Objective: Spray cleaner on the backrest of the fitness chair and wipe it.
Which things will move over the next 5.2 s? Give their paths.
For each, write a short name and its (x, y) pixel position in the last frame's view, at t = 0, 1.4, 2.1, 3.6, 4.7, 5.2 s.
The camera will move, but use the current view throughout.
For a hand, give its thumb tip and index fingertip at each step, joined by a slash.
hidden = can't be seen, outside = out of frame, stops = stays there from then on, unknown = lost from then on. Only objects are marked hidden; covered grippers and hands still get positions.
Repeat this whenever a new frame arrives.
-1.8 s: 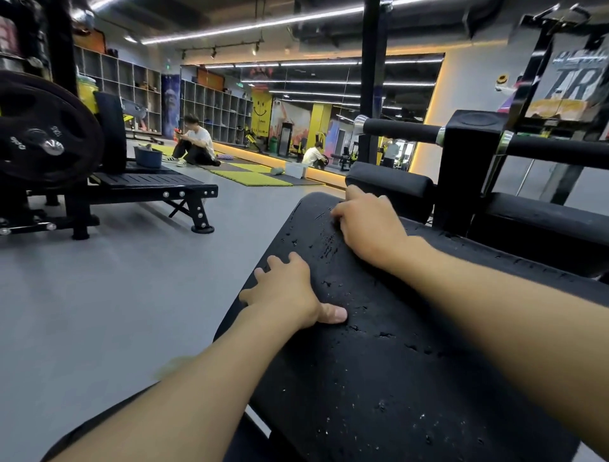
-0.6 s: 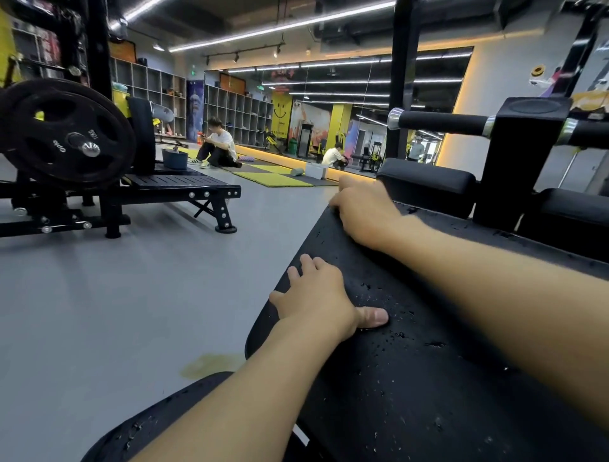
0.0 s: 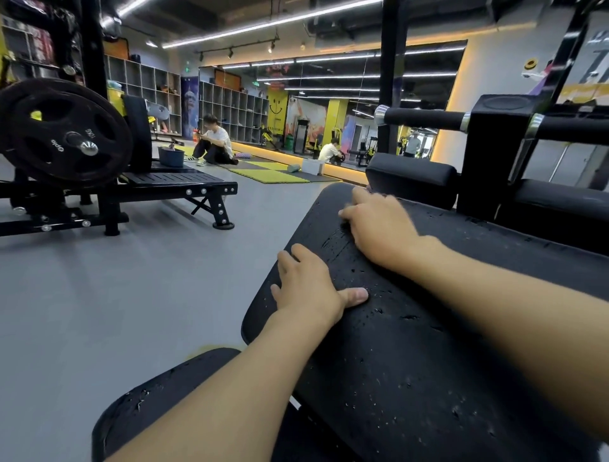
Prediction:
small dark grey cloth: (346, 210) (389, 260) (444, 264) (526, 327) (407, 333) (361, 314)
left hand: (368, 292)/(306, 260) (396, 346)/(326, 278) (425, 369)/(365, 296) (427, 385)/(383, 318) (348, 374)/(302, 305) (346, 375)/(279, 302)
right hand: (351, 213)/(337, 211) (405, 267)/(380, 259) (466, 277)/(443, 263) (563, 361)/(539, 338) (442, 345)/(418, 341) (389, 343)/(377, 336)

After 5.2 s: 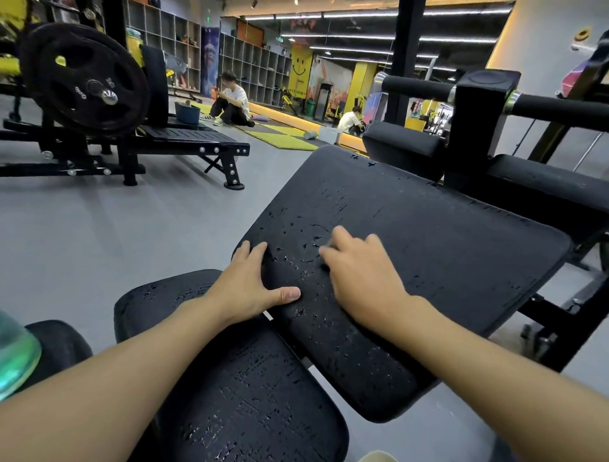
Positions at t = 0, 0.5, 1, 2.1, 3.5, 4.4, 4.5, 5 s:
small dark grey cloth: (325, 252) (339, 217) (307, 227) hidden (310, 217) (339, 235) (335, 240) (343, 247)
left hand: (305, 294)/(263, 241) (301, 292)/(263, 237) (300, 290)/(264, 235) (302, 291)/(262, 237) (300, 289)/(262, 242) (301, 286)/(257, 236) (301, 286)/(257, 236) (302, 285)/(290, 234)
right hand: (344, 277)/(335, 270) (354, 220)/(342, 215) (318, 223)/(303, 222) (272, 222)/(259, 217) (327, 231)/(313, 218) (366, 258)/(346, 244) (354, 280)/(339, 263) (355, 253)/(338, 242)

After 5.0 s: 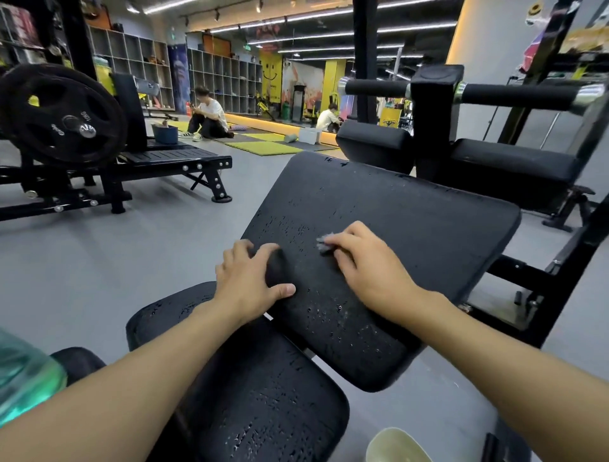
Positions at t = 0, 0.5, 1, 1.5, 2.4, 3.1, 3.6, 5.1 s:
small dark grey cloth: (325, 245) (315, 252) (326, 242) (339, 264) (352, 308) (411, 284) (406, 355) (326, 296)
left hand: (295, 284)/(278, 239) (310, 252)/(302, 233) (315, 242)/(325, 231) (318, 270)/(333, 259) (322, 307)/(350, 291) (382, 278)/(407, 266) (377, 338)/(405, 335) (300, 298)/(322, 278)
right hand: (336, 248)/(321, 240) (399, 231)/(389, 225) (414, 245)/(406, 234) (414, 241)/(407, 234) (414, 237)/(409, 233) (419, 231)/(411, 232) (420, 231)/(412, 234) (358, 265)/(376, 256)

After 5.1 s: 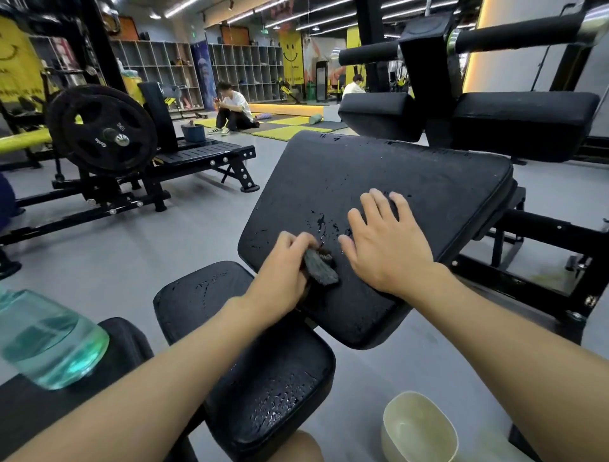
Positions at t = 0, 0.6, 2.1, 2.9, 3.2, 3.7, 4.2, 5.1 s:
small dark grey cloth: (320, 266) (306, 297) (250, 225) (262, 193) (267, 181) (254, 231) (267, 244) (380, 168)
left hand: (295, 269)/(315, 250) (280, 290)/(306, 274) (245, 232)/(231, 228) (235, 242)/(232, 230) (248, 245)/(248, 227) (242, 226)/(243, 221) (252, 240)/(254, 218) (288, 249)/(314, 215)
right hand: (346, 235)/(367, 225) (343, 240)/(365, 230) (301, 255)/(312, 238) (267, 261)/(245, 235) (277, 177)/(267, 181) (260, 236)/(249, 236) (291, 265)/(282, 254) (392, 173)/(383, 162)

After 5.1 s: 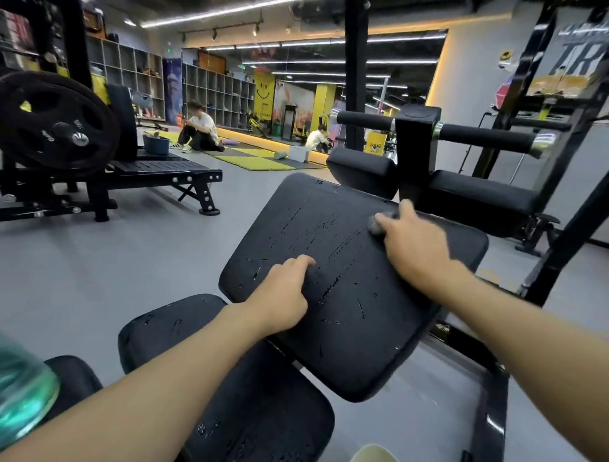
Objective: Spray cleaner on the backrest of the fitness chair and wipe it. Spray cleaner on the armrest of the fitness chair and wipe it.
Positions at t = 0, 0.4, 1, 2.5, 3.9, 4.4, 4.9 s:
small dark grey cloth: (379, 224) (429, 225) (429, 271) (87, 260) (467, 78) (426, 179) (441, 202)
green spray bottle with white nozzle: (19, 391) (19, 391) (19, 391) outside (380, 103) (332, 185) (347, 200)
left hand: (286, 291)/(312, 258) (319, 300)/(345, 264) (329, 319)/(360, 288) (0, 315)/outside (407, 53)/(390, 71) (352, 152)/(340, 160) (375, 174)/(376, 182)
right hand: (390, 230)/(382, 219) (440, 236)/(421, 228) (455, 313)/(442, 288) (110, 262)/(93, 272) (483, 68)/(460, 83) (435, 173)/(425, 179) (449, 196)/(439, 202)

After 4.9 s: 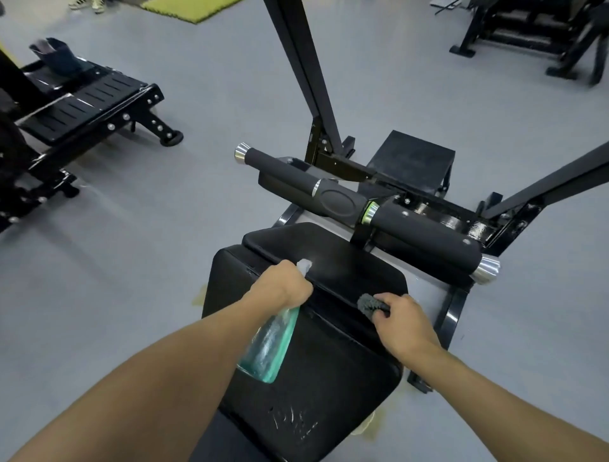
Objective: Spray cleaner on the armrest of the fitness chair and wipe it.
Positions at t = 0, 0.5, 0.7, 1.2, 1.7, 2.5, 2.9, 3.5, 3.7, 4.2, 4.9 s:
small dark grey cloth: (371, 305) (406, 324) (409, 332) (340, 331) (238, 367) (241, 303) (266, 235) (259, 239) (259, 232) (273, 242) (276, 233)
green spray bottle with white nozzle: (271, 338) (311, 359) (305, 371) (217, 383) (159, 421) (162, 447) hidden hidden hidden hidden hidden
left hand: (299, 283)/(309, 259) (350, 316)/(366, 294) (349, 327)/(359, 299) (249, 314)/(242, 299) (177, 378)/(158, 362) (167, 318)/(164, 299) (238, 241)/(243, 238) (241, 239)/(245, 235) (241, 233)/(244, 234) (242, 231)/(246, 233) (246, 231)/(251, 235)
right hand: (377, 307)/(374, 291) (414, 328)/(405, 313) (417, 336)/(408, 323) (347, 332)/(344, 314) (242, 366)/(240, 349) (244, 304)/(241, 287) (269, 236)/(263, 223) (262, 238)/(251, 234) (262, 226)/(255, 226) (275, 242)/(265, 237) (278, 232)/(268, 231)

